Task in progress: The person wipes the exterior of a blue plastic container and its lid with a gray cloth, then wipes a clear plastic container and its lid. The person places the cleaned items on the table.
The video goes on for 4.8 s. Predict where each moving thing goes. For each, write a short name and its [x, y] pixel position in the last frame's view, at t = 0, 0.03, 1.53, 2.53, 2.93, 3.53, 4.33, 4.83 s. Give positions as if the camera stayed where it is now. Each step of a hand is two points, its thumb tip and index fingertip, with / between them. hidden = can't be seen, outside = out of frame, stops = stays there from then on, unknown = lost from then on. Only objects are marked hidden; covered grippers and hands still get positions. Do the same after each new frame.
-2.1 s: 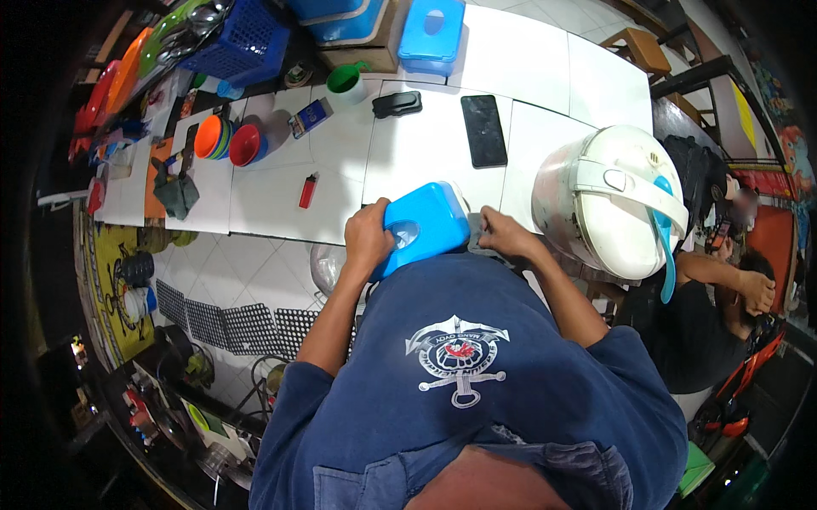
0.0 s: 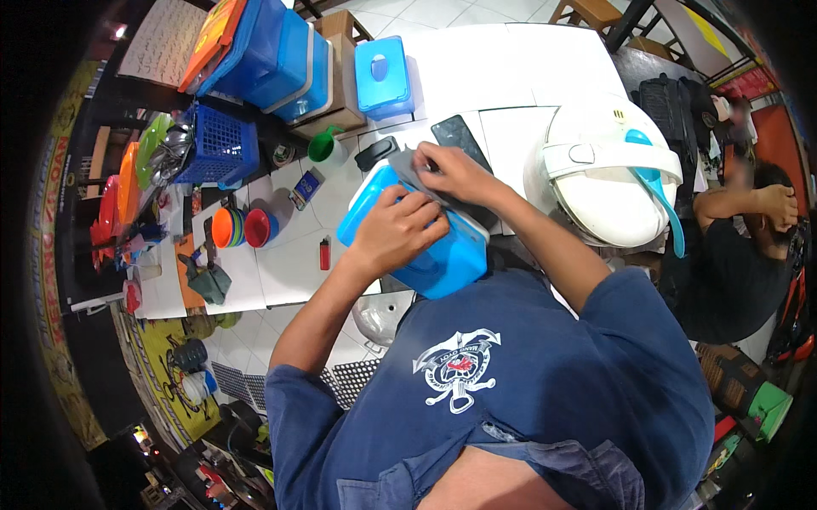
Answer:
blue plastic tissue box: [419, 235] [417, 235] [416, 236] [412, 233] [411, 231] [406, 237] [402, 245] [407, 247]
gray cloth: [415, 172] [407, 166] [454, 206] [459, 202] [458, 200] [453, 200] [451, 203] [427, 167]
left hand: [425, 228]/[436, 220] [425, 229]/[436, 221] [365, 269]/[386, 243] [295, 275]/[280, 264] [300, 272]/[283, 263] [364, 163]/[371, 171] [362, 166]/[360, 187] [379, 161]/[374, 175]
right hand: [420, 174]/[426, 166] [415, 171]/[419, 162] [467, 225]/[455, 209] [472, 220]/[452, 204] [471, 218]/[453, 203] [464, 217]/[454, 203] [458, 211]/[463, 197] [433, 164]/[434, 148]

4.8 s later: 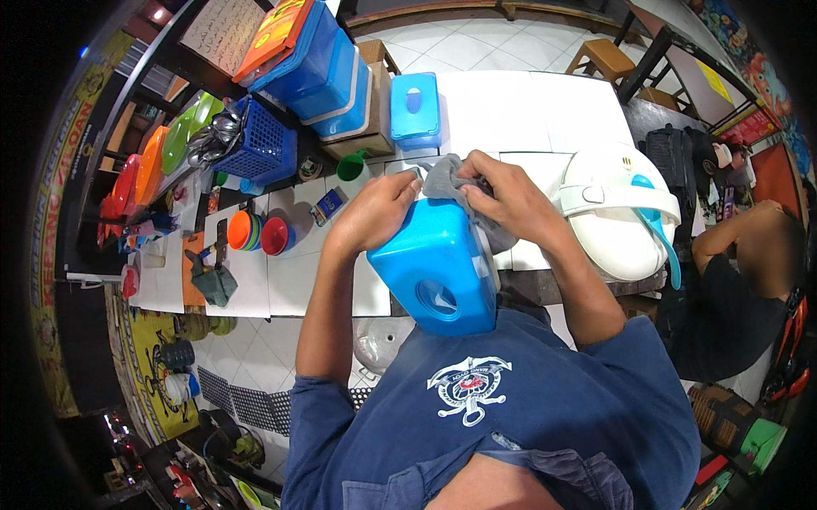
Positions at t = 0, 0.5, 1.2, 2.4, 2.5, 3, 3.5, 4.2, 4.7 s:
blue plastic tissue box: [434, 265] [434, 270] [393, 272] [437, 279] [437, 288] [436, 286] [432, 277] [447, 253] [450, 249]
gray cloth: [462, 194] [511, 276] [437, 271] [437, 199] [452, 232] [442, 253] [439, 229] [431, 180] [408, 183]
left hand: [419, 182]/[410, 195] [410, 189]/[402, 207] [388, 199]/[393, 211] [438, 210]/[443, 197] [439, 211]/[446, 202] [442, 205]/[438, 203] [436, 204]/[435, 200] [449, 186]/[451, 181] [448, 189]/[447, 188]
right hand: [468, 191]/[469, 177] [513, 271]/[512, 258] [461, 330]/[461, 319] [412, 223]/[417, 213] [394, 254]/[393, 245] [385, 264]/[388, 255] [391, 241]/[393, 235] [431, 205]/[431, 199] [406, 206]/[404, 200]

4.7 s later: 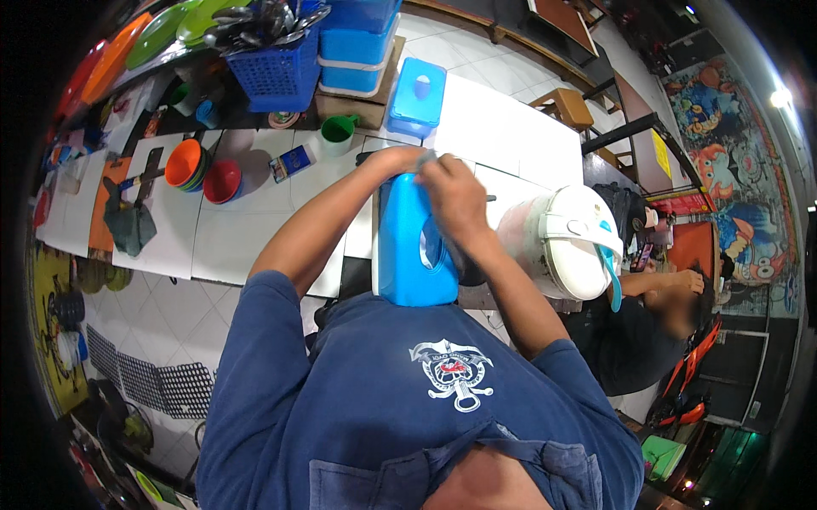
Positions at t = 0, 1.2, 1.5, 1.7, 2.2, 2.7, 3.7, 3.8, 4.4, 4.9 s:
blue plastic tissue box: [416, 240] [410, 239] [410, 240] [410, 238] [411, 243] [410, 240] [410, 241] [410, 241] [417, 240] [368, 233]
gray cloth: [431, 166] [495, 267] [445, 236] [471, 273] [454, 246] [448, 235] [446, 213] [445, 222] [475, 269] [448, 274]
left hand: [434, 181]/[428, 180] [426, 173]/[415, 178] [431, 173]/[411, 174] stops
right hand: [421, 187]/[422, 181] [497, 230]/[501, 228] [443, 249]/[446, 242] [479, 267]/[478, 265] [451, 251]/[462, 239] [443, 237]/[455, 225] [441, 221]/[453, 210] [440, 233]/[451, 222] [495, 270]/[490, 260] [481, 247]/[486, 246]

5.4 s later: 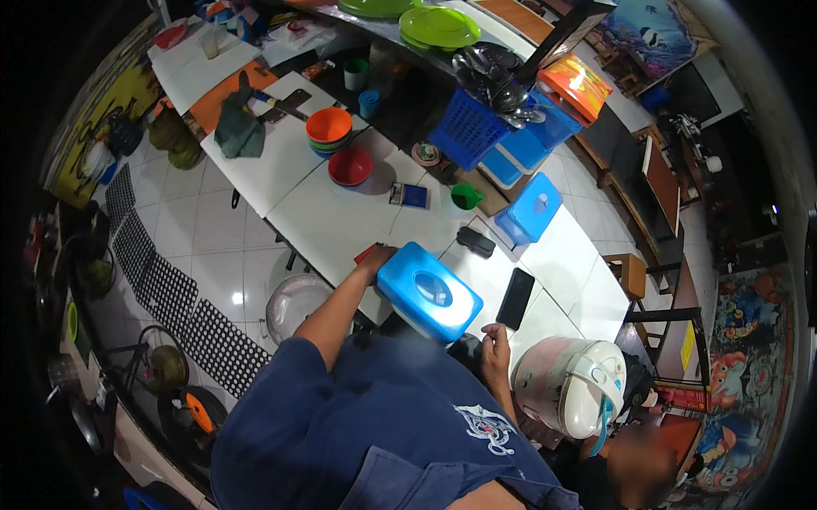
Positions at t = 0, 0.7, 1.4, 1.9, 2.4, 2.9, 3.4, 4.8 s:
blue plastic tissue box: [428, 292] [437, 296] [452, 290] stops
gray cloth: [470, 348] [488, 345] stops
left hand: [403, 256]/[408, 259] [406, 251]/[408, 251] [377, 102]/[372, 100] [357, 112]/[352, 112] [355, 120]/[351, 120] [358, 119]/[354, 121] [358, 112]/[355, 115] [356, 103]/[353, 107]
right hand: [488, 338]/[485, 332] [488, 365]/[493, 357] [485, 389]/[487, 382] [476, 380]/[480, 376] [477, 379]/[480, 374] [474, 376]/[478, 371] [474, 373]/[477, 368] [469, 367]/[473, 361]

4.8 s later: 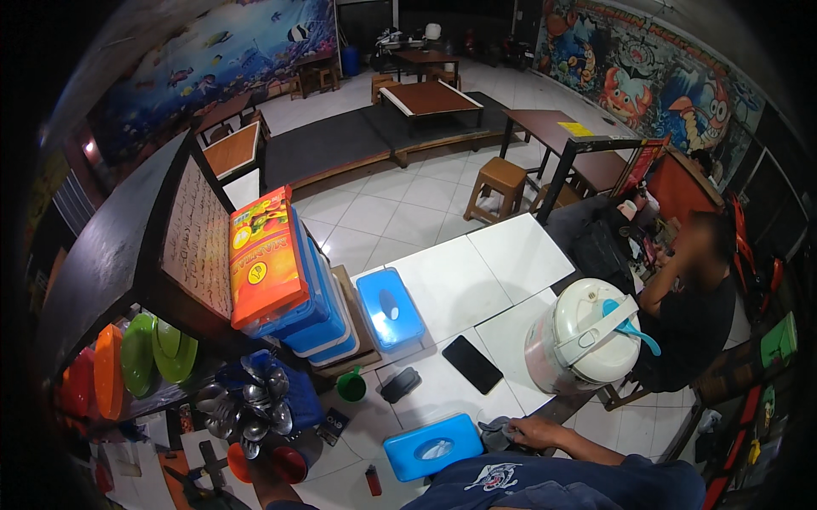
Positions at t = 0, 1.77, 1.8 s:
left hand: [229, 421]/[232, 423] [479, 445]/[476, 449] [483, 447]/[480, 450]
right hand: [514, 440]/[510, 429] [498, 459]/[496, 450] [501, 460]/[500, 452]

